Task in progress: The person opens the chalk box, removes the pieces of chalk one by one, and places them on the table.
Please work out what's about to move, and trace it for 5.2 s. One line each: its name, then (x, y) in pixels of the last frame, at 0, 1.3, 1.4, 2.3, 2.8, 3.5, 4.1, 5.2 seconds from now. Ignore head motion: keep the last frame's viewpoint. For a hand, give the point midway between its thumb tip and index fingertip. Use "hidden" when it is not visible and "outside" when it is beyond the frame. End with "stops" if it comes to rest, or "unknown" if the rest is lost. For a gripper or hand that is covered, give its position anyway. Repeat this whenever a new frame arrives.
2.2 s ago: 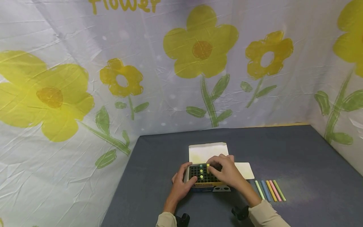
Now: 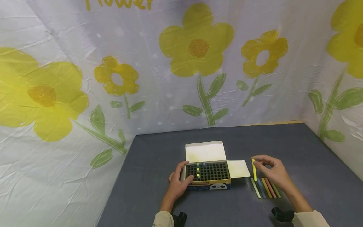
yellow chalk stick: (254, 170) (279, 187) stops
right hand: (249, 160) (268, 176) (268, 176) (266, 169) (255, 164) (237, 160) (222, 161) (203, 165)

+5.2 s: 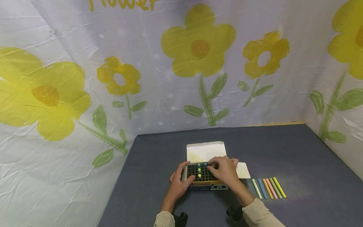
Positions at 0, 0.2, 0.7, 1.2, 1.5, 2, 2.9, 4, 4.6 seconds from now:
dark blue chalk stick: (205, 165) (205, 165) (205, 165) (205, 164) (205, 164) (205, 162) (211, 161) (240, 165) (261, 169)
right hand: (205, 165) (203, 165) (202, 164) (202, 164) (201, 164) (201, 161) (209, 155) (235, 157) (255, 160)

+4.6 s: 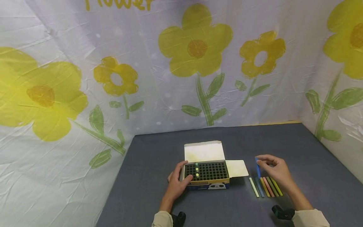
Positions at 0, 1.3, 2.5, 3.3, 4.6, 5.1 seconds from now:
dark blue chalk stick: (258, 168) (281, 183) stops
right hand: (252, 159) (272, 173) (256, 158) (229, 159) (200, 169) (195, 174)

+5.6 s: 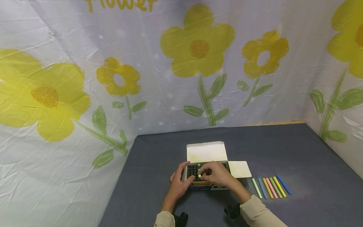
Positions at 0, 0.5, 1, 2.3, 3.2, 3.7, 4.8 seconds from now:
pale yellow-green chalk stick: (200, 176) (200, 176) (199, 175) (203, 168) (228, 168) (246, 170) (285, 180)
right hand: (196, 176) (195, 176) (195, 175) (200, 161) (224, 159) (241, 160) (275, 170)

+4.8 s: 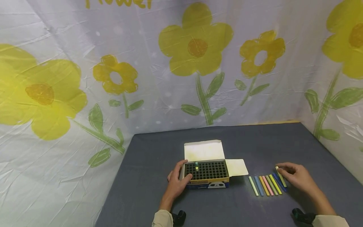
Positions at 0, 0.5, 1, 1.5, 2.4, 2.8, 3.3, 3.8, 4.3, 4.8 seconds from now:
right hand: (271, 168) (272, 173) (272, 169) (259, 158) (234, 158) (227, 158) (215, 160) (204, 163) (196, 166) (194, 169)

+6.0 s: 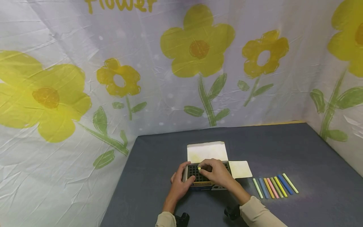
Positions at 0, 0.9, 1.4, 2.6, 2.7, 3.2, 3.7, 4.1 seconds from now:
pale yellow-green chalk stick: (200, 168) (205, 165) (218, 163) (255, 165) (258, 165) (278, 169) (292, 177) (295, 181)
right hand: (196, 169) (202, 158) (214, 154) (250, 156) (253, 156) (270, 160) (283, 168) (283, 171)

